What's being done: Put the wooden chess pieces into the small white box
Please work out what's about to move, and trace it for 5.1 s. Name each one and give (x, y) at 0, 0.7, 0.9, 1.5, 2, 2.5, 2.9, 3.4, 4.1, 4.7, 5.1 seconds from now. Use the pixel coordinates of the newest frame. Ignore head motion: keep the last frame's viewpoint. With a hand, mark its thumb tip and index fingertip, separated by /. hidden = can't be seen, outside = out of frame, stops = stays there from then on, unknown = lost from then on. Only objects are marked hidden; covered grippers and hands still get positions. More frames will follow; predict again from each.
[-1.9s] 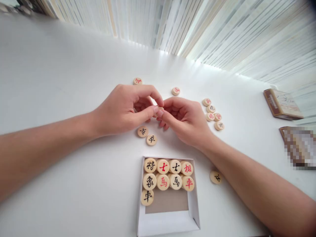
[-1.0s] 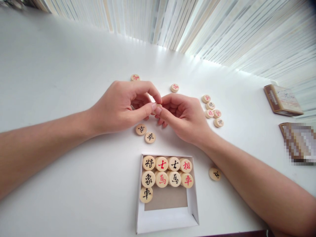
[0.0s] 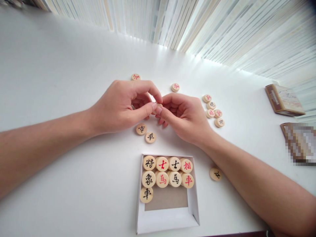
wooden chess piece with black character: (158, 107) (158, 107) (158, 107) (158, 107) (157, 107) (157, 106) (158, 108) (158, 105) (159, 104) (157, 102) (158, 101)
right hand: (150, 110)/(155, 112) (149, 111)/(154, 112) (149, 110)/(154, 112) (149, 112)/(153, 112) (150, 112)/(153, 111) (152, 109)/(154, 110) (149, 118)/(155, 110) (154, 105)/(158, 110) (158, 99)/(160, 105) (152, 112)/(156, 99) (156, 103)/(154, 97)

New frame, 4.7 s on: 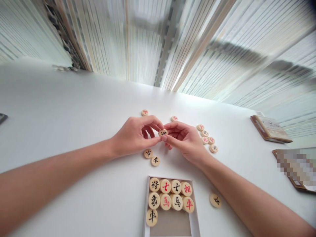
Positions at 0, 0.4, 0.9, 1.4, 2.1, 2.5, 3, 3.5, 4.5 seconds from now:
left hand: (163, 139)/(163, 132) (163, 135)/(162, 131) (163, 136)/(164, 135) (163, 138)/(167, 132) (165, 138)/(166, 131) (164, 135)/(164, 133) (164, 136)/(164, 132) (164, 137)/(168, 128) (163, 142)/(170, 137)
right hand: (160, 142)/(162, 131) (162, 135)/(161, 129) (160, 136)/(161, 134) (162, 137)/(163, 129) (162, 143)/(163, 128) (164, 134)/(164, 129) (164, 138)/(166, 129) (165, 133)/(163, 128) (160, 141)/(166, 141)

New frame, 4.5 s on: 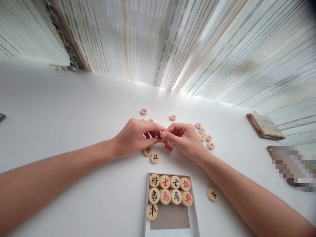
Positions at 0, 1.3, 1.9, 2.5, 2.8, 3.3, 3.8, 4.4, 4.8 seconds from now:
wooden chess piece with black character: (163, 134) (196, 184) (183, 209) (167, 226) (157, 221) (153, 215) stops
left hand: (162, 140)/(168, 135) (214, 198)/(213, 184) (181, 223)/(193, 225) (161, 236)/(167, 222) (145, 172)/(143, 182) (146, 177)/(145, 186) (141, 170)/(147, 175) (150, 97)/(156, 105) (168, 88)/(173, 97)
right hand: (159, 139)/(164, 139) (205, 214)/(191, 184) outside/(183, 216) outside/(162, 226) (165, 235)/(156, 232) (163, 232)/(153, 224) (184, 218)/(176, 214) (206, 97)/(201, 101) (193, 116)/(191, 118)

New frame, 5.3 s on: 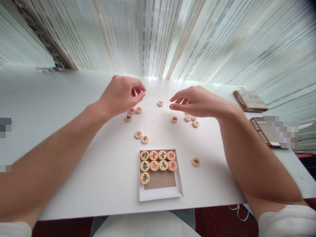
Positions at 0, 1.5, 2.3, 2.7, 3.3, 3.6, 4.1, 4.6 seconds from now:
wooden chess piece with red character: (132, 111) (132, 111) (132, 111) (132, 111) (132, 108) (152, 97) (159, 99) (160, 98)
left hand: (144, 95)/(145, 95) (142, 114)/(141, 114) (130, 96)/(129, 95) (126, 105)/(127, 104) (132, 110)/(133, 113) (155, 101)/(151, 100) (164, 101)/(158, 102) (165, 100)/(160, 102)
right hand: (170, 107)/(170, 105) (174, 109)/(173, 105) (178, 102)/(176, 104) (179, 103)/(177, 104) (176, 103)/(175, 102) (165, 103)/(163, 105) (156, 105)/(160, 109) (156, 103)/(161, 109)

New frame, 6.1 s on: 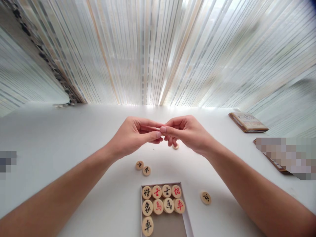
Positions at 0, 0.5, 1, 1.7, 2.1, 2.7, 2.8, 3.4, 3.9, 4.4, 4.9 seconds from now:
wooden chess piece with red character: (163, 130) (163, 130) (163, 132) (163, 131) (162, 130) (161, 130) (161, 130) (162, 127) stops
left hand: (168, 135)/(170, 125) (165, 132)/(167, 123) (169, 132)/(170, 126) (166, 130)/(167, 126) (169, 136)/(166, 128) (167, 134)/(162, 131) (166, 134)/(163, 130) (164, 132)/(166, 124) (167, 131)/(165, 120) (168, 129)/(168, 120) (164, 125)/(171, 123)
right hand: (157, 133)/(162, 137) (158, 139)/(158, 133) (157, 134)/(163, 136) (155, 140)/(161, 134) (159, 138)/(157, 134) (160, 138)/(156, 128) (161, 138)/(157, 128) (162, 131)/(159, 127) (163, 129)/(160, 122) (164, 130)/(162, 121) (163, 133)/(162, 124)

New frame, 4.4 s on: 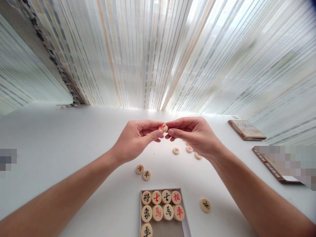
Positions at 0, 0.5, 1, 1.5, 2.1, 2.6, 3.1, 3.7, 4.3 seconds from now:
wooden chess piece with red character: (163, 128) (164, 130) (165, 132) (165, 132) (167, 133) (165, 129) (169, 134) (167, 134) (163, 132)
left hand: (171, 135)/(171, 125) (167, 131)/(173, 128) (166, 130)/(175, 131) (170, 132)/(169, 137) (170, 139)/(171, 132) (168, 135)/(169, 125) (170, 140)/(177, 129) (166, 134)/(171, 133) (169, 136)/(169, 130)
right hand: (167, 136)/(164, 126) (165, 138)/(165, 129) (165, 137)/(165, 132) (162, 137)/(165, 133) (163, 139)/(166, 135) (164, 137)/(163, 131) (162, 137)/(167, 138) (161, 141)/(163, 135) (162, 133)/(159, 132)

